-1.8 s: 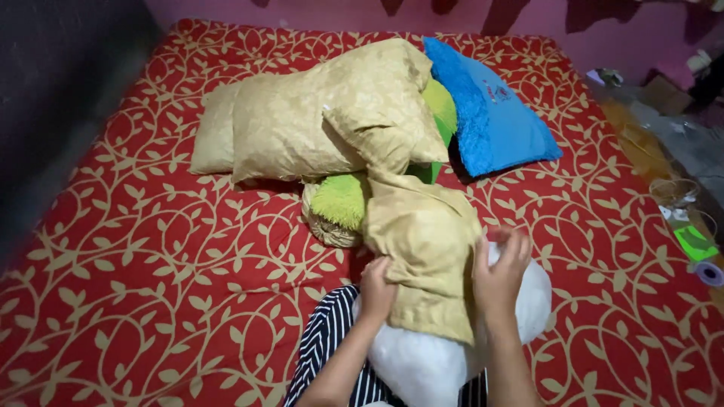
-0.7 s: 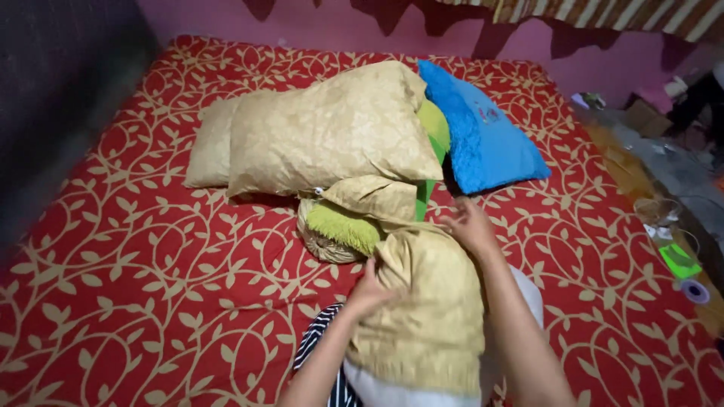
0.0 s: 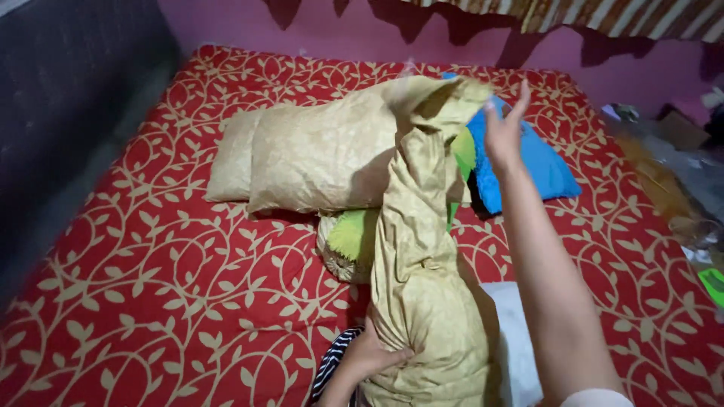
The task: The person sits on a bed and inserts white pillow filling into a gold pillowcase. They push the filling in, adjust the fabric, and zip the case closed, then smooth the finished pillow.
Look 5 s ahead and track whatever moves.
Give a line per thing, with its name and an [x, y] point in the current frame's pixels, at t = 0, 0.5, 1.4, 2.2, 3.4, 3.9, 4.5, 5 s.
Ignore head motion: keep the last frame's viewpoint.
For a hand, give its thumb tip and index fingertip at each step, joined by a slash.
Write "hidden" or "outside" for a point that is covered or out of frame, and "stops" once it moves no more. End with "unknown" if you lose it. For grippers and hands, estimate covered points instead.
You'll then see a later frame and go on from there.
gold fabric bolster pillowcase: [424, 266] [441, 305] [459, 315] [452, 322] [436, 342] [431, 339] [486, 372] [448, 358]
white bolster pillow insert: [503, 356] [519, 394] outside outside outside outside outside outside
left hand: [410, 353]/[371, 302] [429, 368]/[384, 309] [464, 371]/[414, 293] [405, 354]/[403, 351] [394, 286]/[396, 278] [389, 304]/[395, 298] [431, 329]/[425, 330] [375, 364]/[379, 347]
right hand: [488, 105]/[528, 82] [474, 276]/[483, 279] [498, 330]/[506, 326] [470, 343]/[491, 333] [459, 396]/[471, 397] [476, 338]/[483, 339] [564, 320]/[559, 318] [561, 314]/[550, 303]

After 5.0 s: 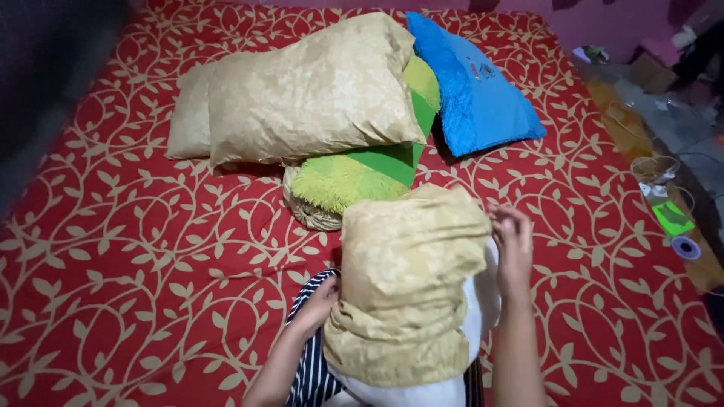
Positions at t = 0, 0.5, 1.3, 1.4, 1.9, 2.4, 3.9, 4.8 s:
gold fabric bolster pillowcase: [407, 277] [386, 228] [377, 218] [379, 215] [386, 214] [365, 218] [364, 247] [409, 233]
white bolster pillow insert: [464, 339] [435, 314] [440, 291] [438, 288] [434, 287] [427, 291] [429, 309] [438, 319]
left hand: [344, 294]/[348, 280] [396, 297]/[376, 232] [374, 267]/[367, 244] [367, 265]/[366, 249] [359, 244]/[363, 222] [359, 266]/[350, 245] [352, 318]/[336, 289] [407, 286]/[403, 272]
right hand: [502, 222]/[494, 214] [416, 237]/[417, 232] [378, 279]/[385, 231] [382, 260]/[378, 227] [379, 272]/[373, 255] [371, 250]/[370, 225] [391, 270]/[383, 250] [421, 250]/[438, 215]

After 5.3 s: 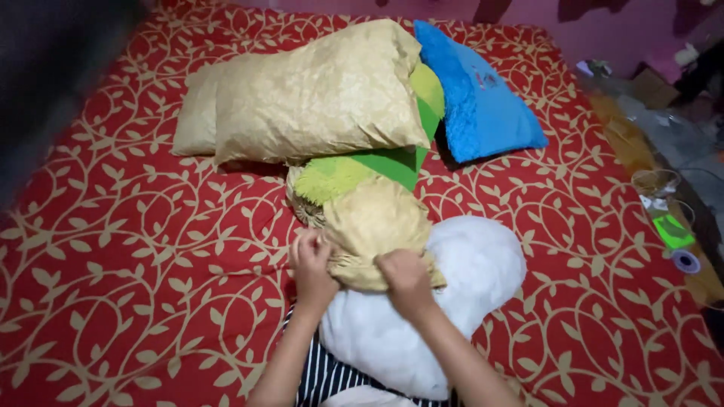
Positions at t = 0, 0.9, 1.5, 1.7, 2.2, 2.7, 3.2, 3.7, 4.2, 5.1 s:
gold fabric bolster pillowcase: [377, 232] [373, 233] [392, 209] [408, 221] [397, 211] [388, 231] [342, 239] [340, 247] [338, 254] [339, 266]
white bolster pillow insert: [424, 311] [421, 315] [480, 347] [458, 348] [453, 322] [460, 335] [454, 339] [435, 338] [440, 344] [439, 351]
left hand: [332, 261]/[332, 248] [350, 253]/[353, 239] [402, 229]/[400, 214] [389, 241]/[380, 224] [360, 178]/[358, 163] [382, 152]/[378, 146] [263, 214]/[257, 216] [339, 202]/[332, 200] [406, 223]/[403, 220] [360, 223]/[347, 224]
right hand: [386, 273]/[377, 259] [444, 260]/[434, 225] outside [484, 310]/[496, 265] [410, 242]/[404, 216] [393, 281]/[389, 267] [398, 288]/[380, 264] [384, 234]/[402, 214] [364, 270]/[377, 247] [399, 246]/[401, 246]

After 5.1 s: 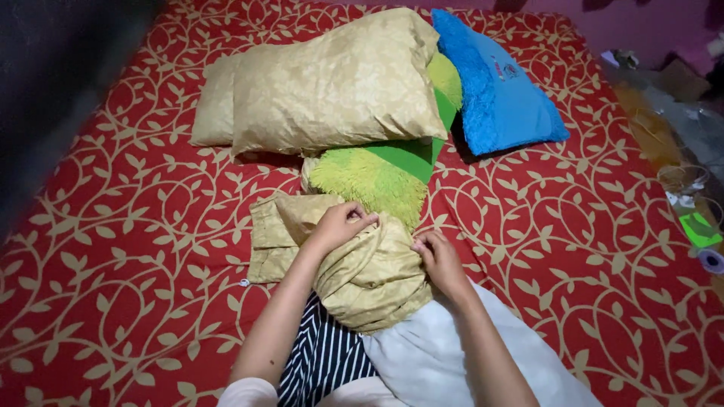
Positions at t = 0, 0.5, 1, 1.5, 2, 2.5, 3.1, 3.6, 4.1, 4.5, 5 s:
gold fabric bolster pillowcase: [353, 262] [359, 260] [362, 254] [389, 238] [378, 246] [378, 251] [383, 274] [382, 233] [374, 232] [371, 231] [378, 251]
white bolster pillow insert: [452, 350] [450, 350] [440, 350] [448, 345] [446, 354] [446, 357] [467, 365] [456, 354] [446, 343] stops
left hand: [375, 220]/[361, 221] [374, 216]/[366, 221] [385, 207]/[383, 202] [387, 236]/[381, 229] [390, 287]/[388, 280] [375, 243]/[372, 240] [348, 204]/[341, 201] [323, 97]/[332, 83] [367, 248]/[347, 252] [376, 285]/[368, 284] [359, 231]/[348, 237]
right hand: [414, 244]/[416, 244] [446, 243]/[439, 250] [437, 250]/[437, 252] [465, 252]/[460, 255] [444, 234]/[448, 234] [432, 279]/[432, 271] [427, 334]/[416, 320] [432, 298]/[426, 289] [416, 277]/[412, 278] [428, 254]/[426, 254] [420, 289]/[414, 290]

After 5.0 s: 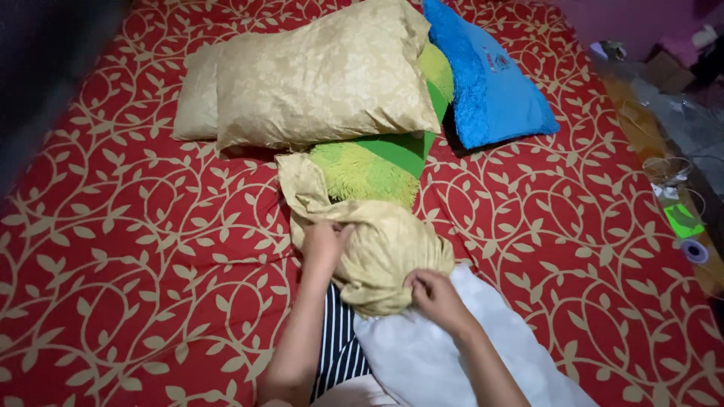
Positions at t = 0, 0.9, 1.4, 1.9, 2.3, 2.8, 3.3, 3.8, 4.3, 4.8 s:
gold fabric bolster pillowcase: [371, 249] [386, 274] [400, 270] [461, 276] [389, 194] [374, 194] [389, 204] [386, 221] [373, 235] [358, 230]
white bolster pillow insert: [441, 345] [444, 365] [452, 368] [484, 364] [434, 323] [441, 319] [457, 337] [464, 345] [467, 335] [461, 330]
left hand: [351, 229]/[341, 235] [359, 276]/[353, 261] [389, 265]/[369, 262] [490, 316]/[491, 306] [385, 214]/[382, 202] [381, 274]/[366, 249] [403, 284]/[402, 271] [381, 220]/[381, 213] [398, 217]/[390, 215] [406, 203]/[405, 207]
right hand: [415, 286]/[408, 288] [436, 225]/[440, 229] [469, 257]/[469, 264] [419, 253]/[413, 238] [455, 163]/[468, 140] [400, 269]/[403, 237] [426, 272]/[428, 238] [418, 280]/[410, 268] [378, 318]/[372, 314] [342, 331]/[340, 318]

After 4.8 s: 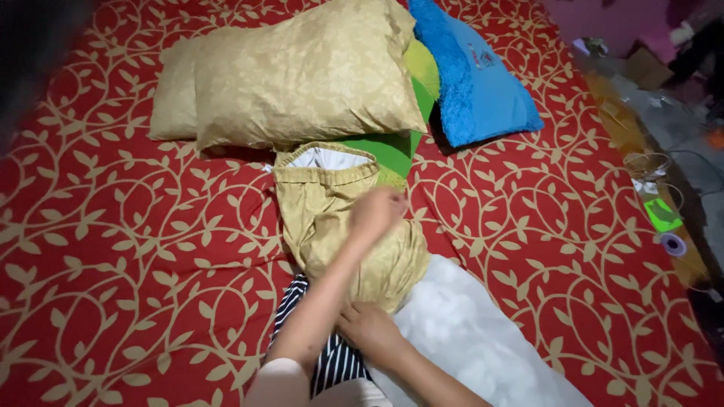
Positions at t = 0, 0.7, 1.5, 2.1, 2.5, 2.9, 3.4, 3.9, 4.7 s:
gold fabric bolster pillowcase: [353, 232] [353, 230] [361, 228] [364, 245] [369, 246] [381, 249] [407, 254] [450, 280] [432, 270]
white bolster pillow insert: [458, 333] [448, 319] [447, 349] [443, 339] [443, 334] [451, 346] [445, 357] [443, 368] [454, 369]
left hand: [403, 204]/[402, 208] [332, 187]/[330, 185] [281, 163]/[292, 159] [301, 200]/[309, 198] [327, 204]/[335, 199] [335, 197]/[343, 191] [373, 215]/[381, 204] [425, 243]/[435, 223] [425, 279]/[441, 257]
right hand: [337, 335]/[335, 322] [365, 257]/[379, 247] [445, 276]/[449, 275] [421, 267]/[425, 268] [420, 265]/[425, 266] [480, 255]/[480, 258] [486, 210]/[492, 212] [386, 277]/[368, 242] [427, 292]/[425, 284]

